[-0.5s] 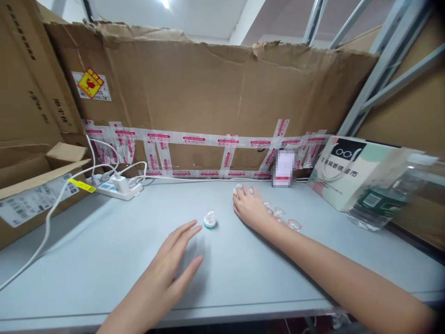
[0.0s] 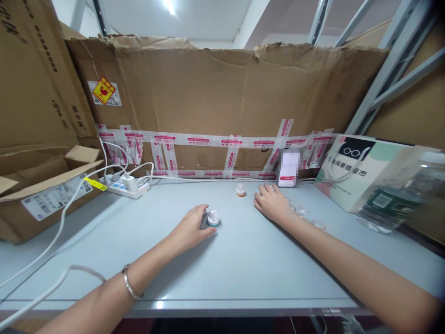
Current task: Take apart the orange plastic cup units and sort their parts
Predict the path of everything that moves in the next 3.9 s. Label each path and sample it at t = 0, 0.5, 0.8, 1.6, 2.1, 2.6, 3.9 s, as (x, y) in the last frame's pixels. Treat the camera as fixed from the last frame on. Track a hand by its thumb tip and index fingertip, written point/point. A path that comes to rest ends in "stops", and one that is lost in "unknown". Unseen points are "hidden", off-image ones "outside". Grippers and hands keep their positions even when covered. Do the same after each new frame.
clear plastic cup cover: (213, 215) (213, 215) (215, 220) (214, 221) (212, 220) (209, 217) (229, 191)
left hand: (214, 227)/(210, 208) (217, 224)/(213, 220) (217, 230)/(213, 226) unknown
right hand: (256, 198)/(259, 199) (241, 194)/(238, 187) (245, 194)/(245, 195) (235, 204)/(228, 199) (208, 226)/(210, 222) (203, 222)/(207, 218) (225, 187)/(228, 184)

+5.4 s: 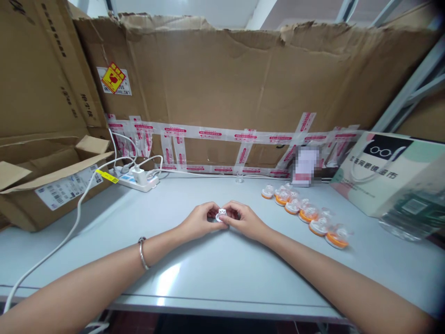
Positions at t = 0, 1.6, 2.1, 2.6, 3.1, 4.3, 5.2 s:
white plastic basket stem: (222, 212) (222, 220) (222, 220) (222, 220) (222, 219) (226, 203) (223, 205)
white round plastic disc: hidden (222, 225) (222, 225) (222, 225) (222, 224) (222, 215) (224, 218)

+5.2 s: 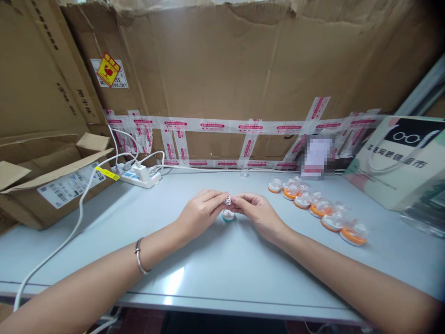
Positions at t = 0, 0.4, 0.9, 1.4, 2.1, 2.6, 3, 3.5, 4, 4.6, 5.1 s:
white plastic basket stem: (228, 200) (230, 206) (227, 205) (224, 205) (221, 204) (224, 205) (227, 209) (228, 212) (229, 209) (228, 204) (220, 196)
white perforated basket lid: hidden hidden hidden hidden hidden hidden hidden hidden (231, 207) (233, 207) (255, 191)
bunch of orange plastic cup units: (317, 206) (317, 206) (325, 204) (347, 207) (373, 205) (361, 214) stops
left hand: (226, 205)/(231, 197) (226, 210)/(230, 206) (225, 210)/(228, 206) (223, 210)/(227, 207) (226, 208)/(229, 203) (226, 209)/(231, 204) (225, 210)/(230, 207) (227, 212)/(230, 210) (229, 210)/(232, 205) (230, 208)/(232, 204) (222, 201)/(223, 196)
right hand: (232, 199)/(227, 201) (229, 205)/(225, 204) (262, 183)/(263, 180) (290, 185)/(292, 184) (316, 188)/(320, 190) (243, 196)/(238, 198) (231, 207)/(224, 204) (229, 211)/(227, 208) (230, 205)/(228, 205) (231, 209)/(235, 206) (253, 193)/(257, 192)

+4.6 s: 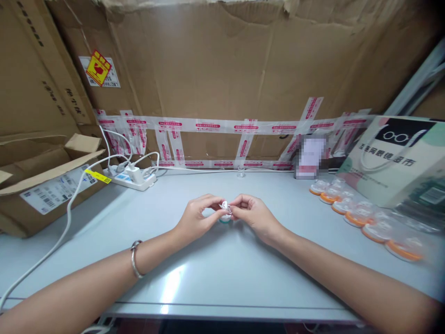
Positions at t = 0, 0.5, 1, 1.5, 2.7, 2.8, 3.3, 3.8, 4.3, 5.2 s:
white plastic basket stem: (225, 205) (216, 197) (215, 195) (220, 202) (222, 203) (223, 203) (224, 205) (224, 205) (222, 202) (225, 207)
white perforated basket lid: (229, 210) (251, 192) (268, 193) stops
left hand: (226, 210)/(227, 205) (218, 203)/(219, 198) (216, 198)/(219, 196) (219, 203)/(221, 201) (217, 206)/(223, 204) (219, 208)/(225, 202) (220, 209)/(223, 205) (220, 209)/(225, 205) (220, 208)/(227, 200) (218, 212)/(228, 207)
right hand: (227, 211)/(231, 208) (249, 194)/(253, 192) (263, 188)/(266, 188) (221, 202)/(220, 204) (224, 201)/(218, 204) (225, 200)/(218, 203) (226, 201)/(218, 203) (226, 202)/(220, 205) (227, 200)/(221, 203) (229, 203)/(226, 207)

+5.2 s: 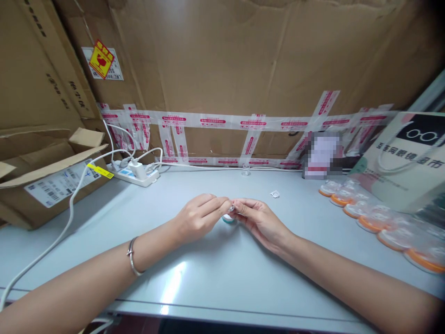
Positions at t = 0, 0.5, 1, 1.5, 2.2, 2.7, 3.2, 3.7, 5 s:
white plastic basket stem: (231, 208) (231, 206) (221, 201) (218, 196) (283, 181) (292, 188) (301, 195) stops
white perforated basket lid: (232, 210) (233, 211) (265, 191) (269, 195) (252, 197) stops
white round plastic disc: (228, 217) (228, 217) (228, 217) (228, 217) (228, 217) (228, 217) (228, 217) (229, 215) (252, 179)
left hand: (223, 212)/(233, 207) (224, 212)/(233, 209) (220, 203)/(223, 203) (220, 203)/(220, 203) (226, 215)/(224, 202) (215, 199)/(223, 201) (217, 201)/(224, 202) (231, 228)/(228, 213) (228, 230)/(225, 216)
right hand: (235, 204)/(232, 207) (235, 202)/(230, 206) (264, 186)/(263, 191) (267, 183)/(267, 190) (279, 185)/(277, 181) (282, 186)/(285, 185) (249, 193)/(249, 194) (235, 218)/(234, 204) (255, 182)/(252, 176)

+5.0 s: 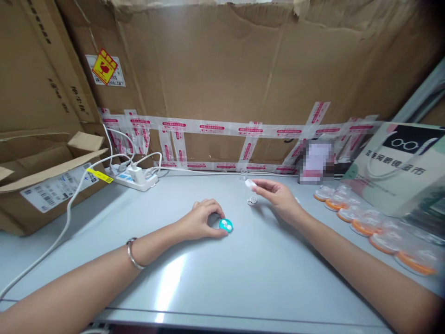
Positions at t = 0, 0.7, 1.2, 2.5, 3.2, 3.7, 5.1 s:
white round plastic disc: (250, 185) (258, 181) (209, 190) (230, 194) stops
small white gear: (225, 223) (223, 222) (223, 223) hidden hidden (174, 193) (171, 204)
left hand: (227, 234)/(225, 221) (226, 234)/(225, 222) (226, 234)/(224, 221) (229, 228)/(227, 225) (222, 225)/(219, 229) (180, 194)/(181, 196) (226, 232)/(225, 224)
right hand: (253, 188)/(250, 181) (258, 184)/(258, 180) (206, 192)/(209, 189) (228, 232)/(227, 225) (229, 232)/(228, 229) (230, 231)/(227, 227) (230, 226)/(225, 227)

